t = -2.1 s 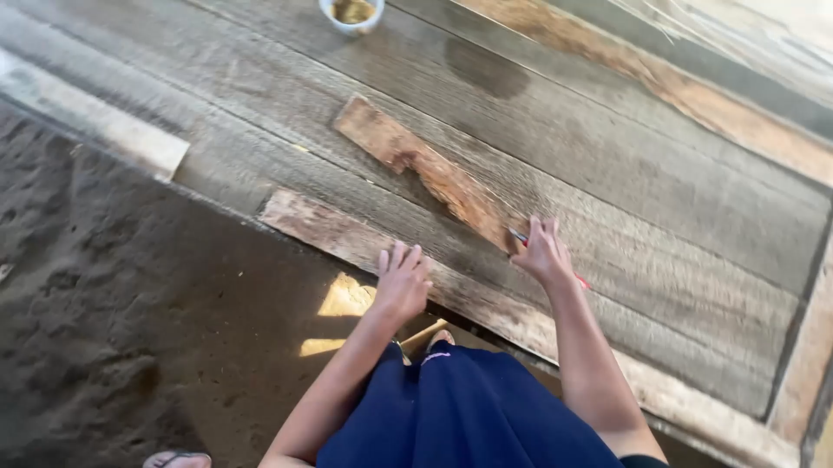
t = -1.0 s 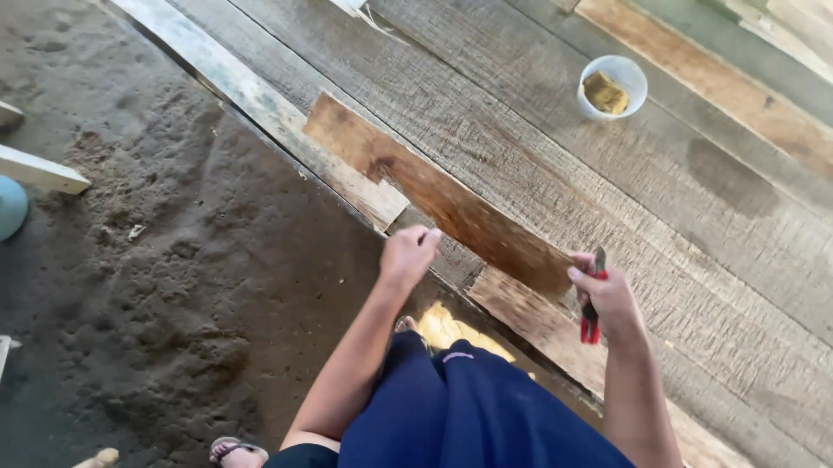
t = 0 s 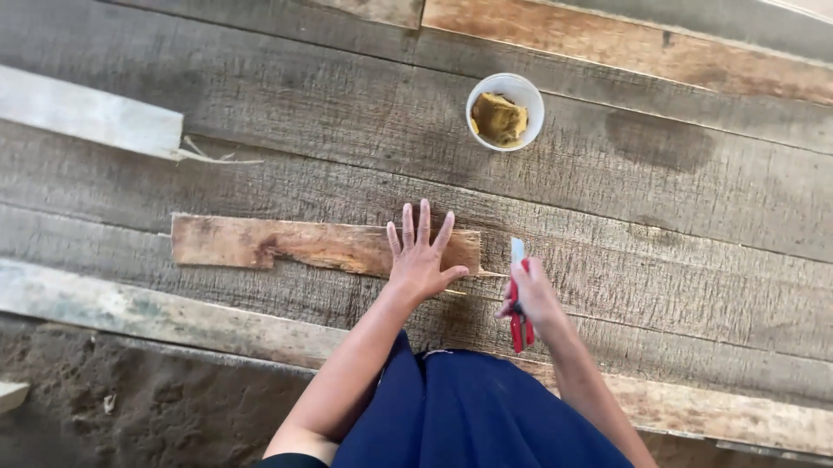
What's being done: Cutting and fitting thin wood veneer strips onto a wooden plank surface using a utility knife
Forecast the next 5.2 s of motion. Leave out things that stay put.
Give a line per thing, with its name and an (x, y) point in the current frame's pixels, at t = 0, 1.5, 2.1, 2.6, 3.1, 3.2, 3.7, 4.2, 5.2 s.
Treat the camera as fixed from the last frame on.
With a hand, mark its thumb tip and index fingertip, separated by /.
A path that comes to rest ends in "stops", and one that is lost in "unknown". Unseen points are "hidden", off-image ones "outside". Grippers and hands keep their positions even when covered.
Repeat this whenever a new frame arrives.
notched reddish-brown veneer strip: (325, 246) (325, 244) (325, 244) (325, 244) (316, 251) (318, 250) (334, 255) (314, 259) (307, 295)
red utility knife: (519, 299) hidden (488, 299) (506, 302) (486, 300) (486, 296) (504, 307) (484, 329) (490, 377)
left hand: (469, 273)/(450, 216) (465, 276)/(452, 214) (464, 278)/(452, 215) (454, 281)/(453, 227) (436, 294)/(441, 239) (420, 306)/(431, 236) (336, 289)/(345, 225) (317, 296)/(346, 245) (335, 331)/(351, 281)
right hand: (517, 264)/(515, 267) (476, 308)/(469, 304) (473, 293)/(475, 295) (497, 295)/(499, 298) (456, 276)/(472, 262) (463, 277)/(475, 264) (485, 288)/(499, 272) (466, 307)/(480, 294) (470, 369)/(490, 355)

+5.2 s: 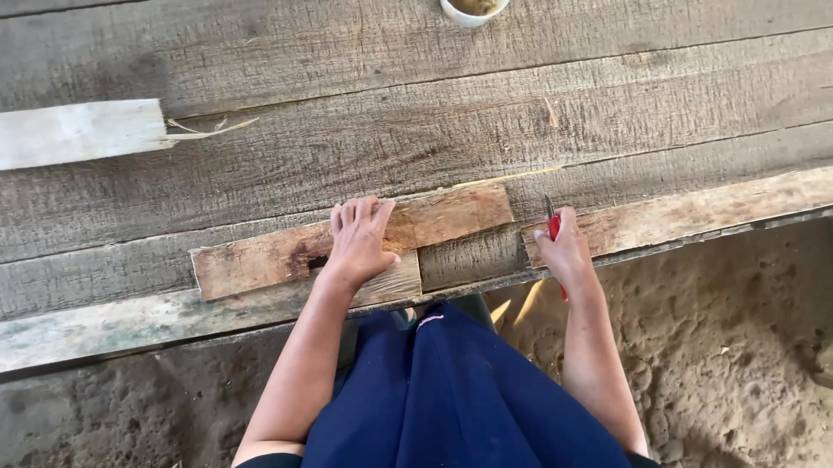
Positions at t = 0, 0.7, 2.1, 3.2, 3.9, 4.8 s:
notched reddish-brown veneer strip: (353, 239) (355, 234) (363, 235) (401, 85) (509, 180) (554, 181)
red utility knife: (556, 241) (529, 254) (559, 253) (596, 212) (512, 195) (528, 186)
left hand: (394, 260)/(390, 206) (513, 237)/(512, 237) (482, 244)/(484, 213) (322, 78)/(276, 82) (455, 219)/(472, 234) (397, 221)/(379, 195)
right hand: (535, 240)/(546, 223) (526, 254)/(535, 256) (541, 233)/(549, 235) (586, 178)/(592, 167) (506, 216)/(495, 175) (543, 213)/(517, 166)

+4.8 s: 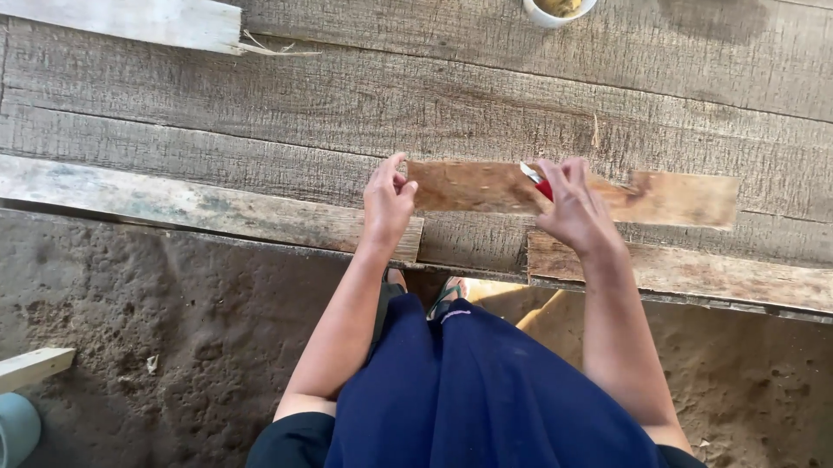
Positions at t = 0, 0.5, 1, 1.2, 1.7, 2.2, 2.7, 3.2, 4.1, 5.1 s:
notched reddish-brown veneer strip: (573, 192) (579, 251) (580, 255) (578, 256) (577, 260) (581, 258) (566, 254) (563, 258) (560, 259) (571, 261)
red utility knife: (547, 190) (549, 242) (547, 246) (547, 247) (545, 250) (586, 262) (657, 281) (743, 299) (733, 279) (749, 286)
left hand: (415, 186)/(406, 157) (431, 230)/(429, 215) (433, 233)/(430, 220) (432, 234)/(429, 221) (430, 235)/(429, 222) (444, 230)/(448, 210) (605, 280)/(627, 242) (684, 296)/(692, 256) (677, 306)/(683, 247) (701, 306)/(699, 248)
right hand: (552, 219)/(543, 169) (560, 274)/(547, 227) (562, 277)/(545, 233) (562, 277)/(544, 233) (555, 282)/(544, 235) (574, 269)/(584, 244) (648, 275)/(661, 266) (726, 293)/(734, 286) (720, 305)/(723, 256) (738, 287)/(737, 264)

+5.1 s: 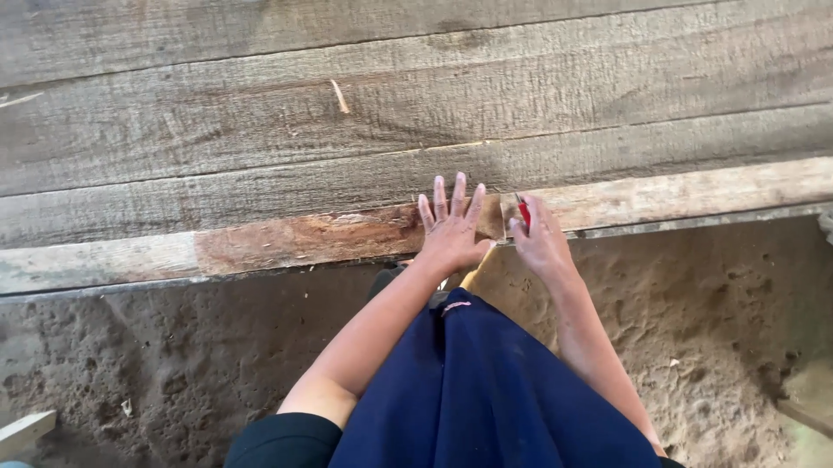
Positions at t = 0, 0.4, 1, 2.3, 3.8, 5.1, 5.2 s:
notched reddish-brown veneer strip: (349, 235) (357, 230) (364, 227) (339, 235) stops
red utility knife: (526, 217) (512, 214) (378, 228) (496, 237) (517, 251) (521, 250) (524, 257)
left hand: (491, 248)/(481, 188) (468, 239)/(468, 187) (330, 245)/(277, 228) (461, 245)/(449, 196) (502, 237)/(491, 190) (494, 241)/(492, 189) (495, 241)/(492, 189)
right hand: (510, 221)/(517, 196) (481, 230)/(503, 203) (375, 243)/(367, 211) (487, 223)/(498, 216) (501, 225)/(512, 232) (505, 219)/(514, 222) (509, 227)/(514, 229)

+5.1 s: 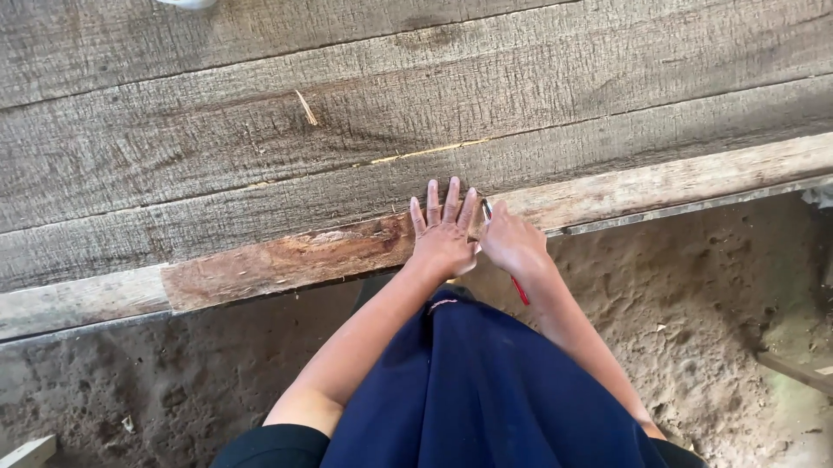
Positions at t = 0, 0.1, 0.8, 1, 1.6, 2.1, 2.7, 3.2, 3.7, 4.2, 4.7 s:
red utility knife: (505, 254) (509, 261) (511, 260) (501, 252) (514, 278) (511, 263) (503, 254) (512, 273) (513, 273) (504, 253) (508, 268)
right hand: (487, 224)/(496, 225) (491, 232)/(497, 232) (496, 239)/(503, 244) (486, 226)/(493, 231) (497, 249)/(500, 251) (499, 238)/(505, 240) (485, 223)/(493, 225) (494, 243)/(498, 245) (497, 246)/(504, 252) (488, 221)/(492, 225) (492, 244)/(495, 242)

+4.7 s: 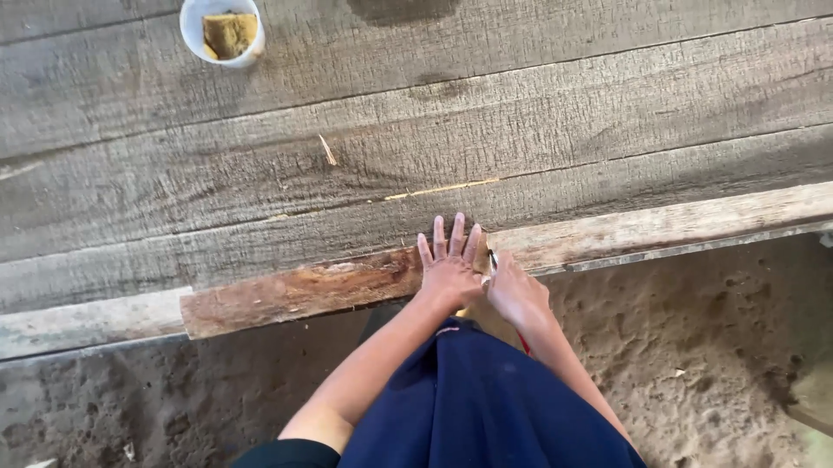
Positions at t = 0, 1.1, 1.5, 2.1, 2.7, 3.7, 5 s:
notched reddish-brown veneer strip: (336, 286) (343, 251) (318, 178) stops
red utility knife: (509, 299) (517, 291) (521, 245) (507, 200) stops
long pale veneer strip: (586, 238) (586, 238) (586, 238) (577, 240) (554, 250) (548, 248) (554, 191)
left hand: (479, 277)/(476, 230) (476, 264)/(478, 205) (448, 225)/(447, 213) (416, 245)/(407, 247) (399, 241)/(374, 256) (413, 239)/(383, 251) (440, 237)/(410, 160)
right hand: (496, 277)/(499, 275) (508, 265)/(513, 266) (520, 242)/(522, 232) (499, 218)/(516, 228) (491, 207)/(508, 226) (465, 211)/(476, 232) (506, 183)/(483, 143)

